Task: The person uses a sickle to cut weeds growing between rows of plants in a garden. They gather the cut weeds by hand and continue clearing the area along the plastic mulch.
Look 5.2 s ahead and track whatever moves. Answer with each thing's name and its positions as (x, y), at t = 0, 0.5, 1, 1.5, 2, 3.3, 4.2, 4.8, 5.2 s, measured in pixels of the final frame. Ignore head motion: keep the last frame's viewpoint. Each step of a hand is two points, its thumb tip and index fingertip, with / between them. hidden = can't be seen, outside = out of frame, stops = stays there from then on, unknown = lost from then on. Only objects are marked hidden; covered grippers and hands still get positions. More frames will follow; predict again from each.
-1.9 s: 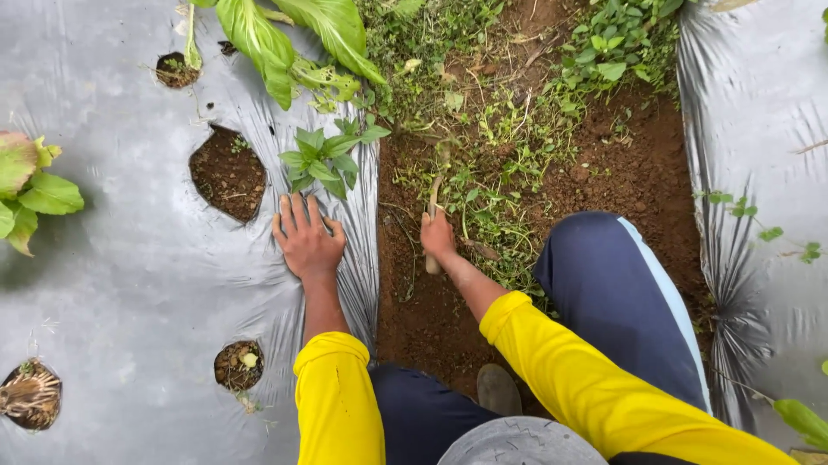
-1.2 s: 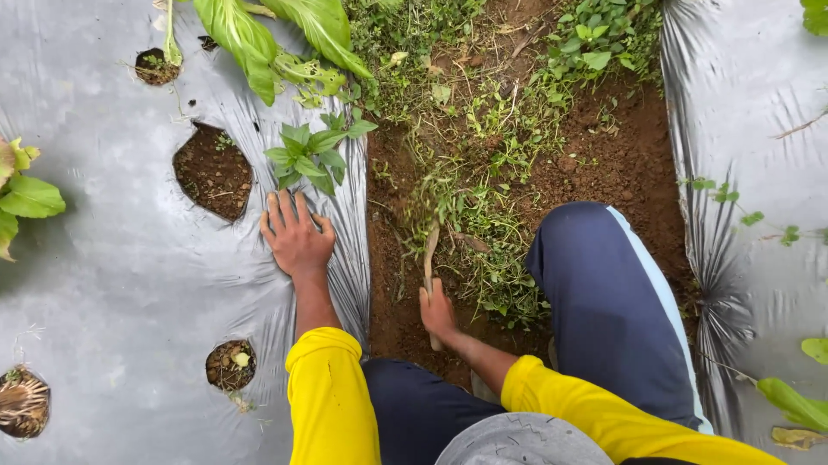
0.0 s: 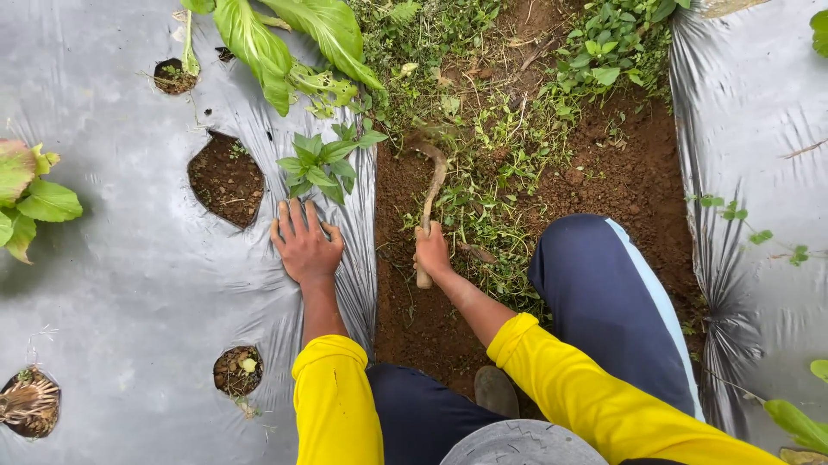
curved sickle with wooden handle: (428, 207) (421, 206) (405, 198) (400, 196) (428, 207) (521, 121) (527, 245) (566, 195) (601, 172)
left hand: (321, 226)/(308, 203) (320, 227)/(309, 204) (321, 228)/(309, 204) (322, 227)/(309, 203) (322, 228)/(310, 205) (328, 225)/(316, 204) (329, 225)/(316, 206) (444, 209)/(434, 182) (453, 218)/(445, 209)
right hand: (422, 227)/(425, 224) (410, 228)/(411, 231) (399, 212)/(398, 214) (394, 208)/(390, 209) (416, 231)/(420, 226) (535, 160)/(542, 147) (575, 267)/(572, 257) (600, 224)/(597, 204) (605, 212)/(613, 200)

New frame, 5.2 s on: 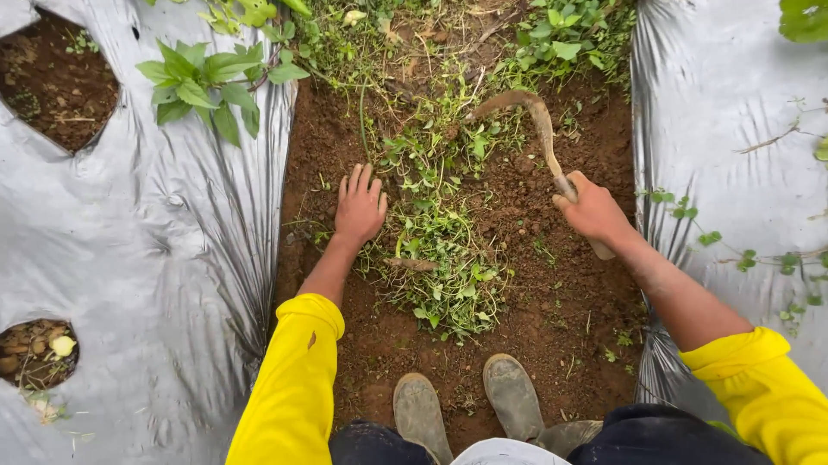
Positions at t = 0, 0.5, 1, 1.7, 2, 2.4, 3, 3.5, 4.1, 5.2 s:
curved sickle with wooden handle: (551, 158) (431, 140) (485, 195) (471, 179) (506, 207) (475, 138) (458, 173) (458, 191) (466, 203) (477, 144)
left hand: (386, 196)/(379, 185) (400, 256)/(400, 243) (378, 255)/(375, 235) (379, 263)/(362, 239) (380, 254)/(367, 231) (394, 253)/(386, 229) (412, 259)/(414, 256) (395, 268)/(382, 247) (371, 267)/(362, 244) (367, 281)/(350, 260)
right hand: (551, 203)/(561, 192) (444, 190)/(447, 181) (517, 232)/(513, 214) (496, 227)/(498, 217) (537, 252)/(542, 241) (468, 196)/(479, 185) (482, 225)/(484, 206) (490, 239)/(492, 227) (495, 245)/(493, 234) (485, 205)/(489, 189)

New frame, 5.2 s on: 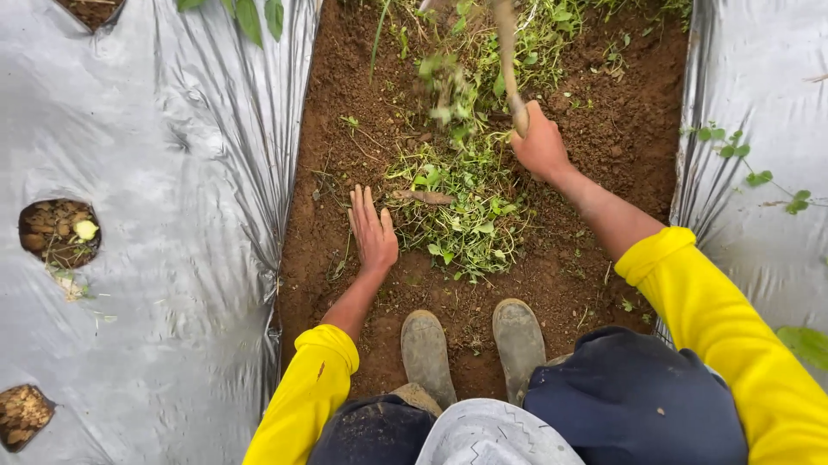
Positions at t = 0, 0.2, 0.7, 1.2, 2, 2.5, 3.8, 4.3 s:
curved sickle with wooden handle: (508, 71) (486, 156) (560, 113) (541, 86) (517, 198) (534, 220) (542, 207) (514, 202)
left hand: (382, 211)/(366, 188) (380, 215)/(363, 193) (395, 191)/(382, 169) (398, 206)/(378, 186) (421, 114)/(425, 95) (482, 182)/(487, 168) (435, 172)/(399, 129) (437, 186)/(410, 149)
right hand: (511, 140)/(517, 123) (515, 197)/(510, 183) (560, 171)/(566, 157) (564, 117)/(561, 119) (554, 251)/(557, 244) (556, 275)/(556, 271) (534, 243)/(542, 227) (505, 250)/(515, 221)

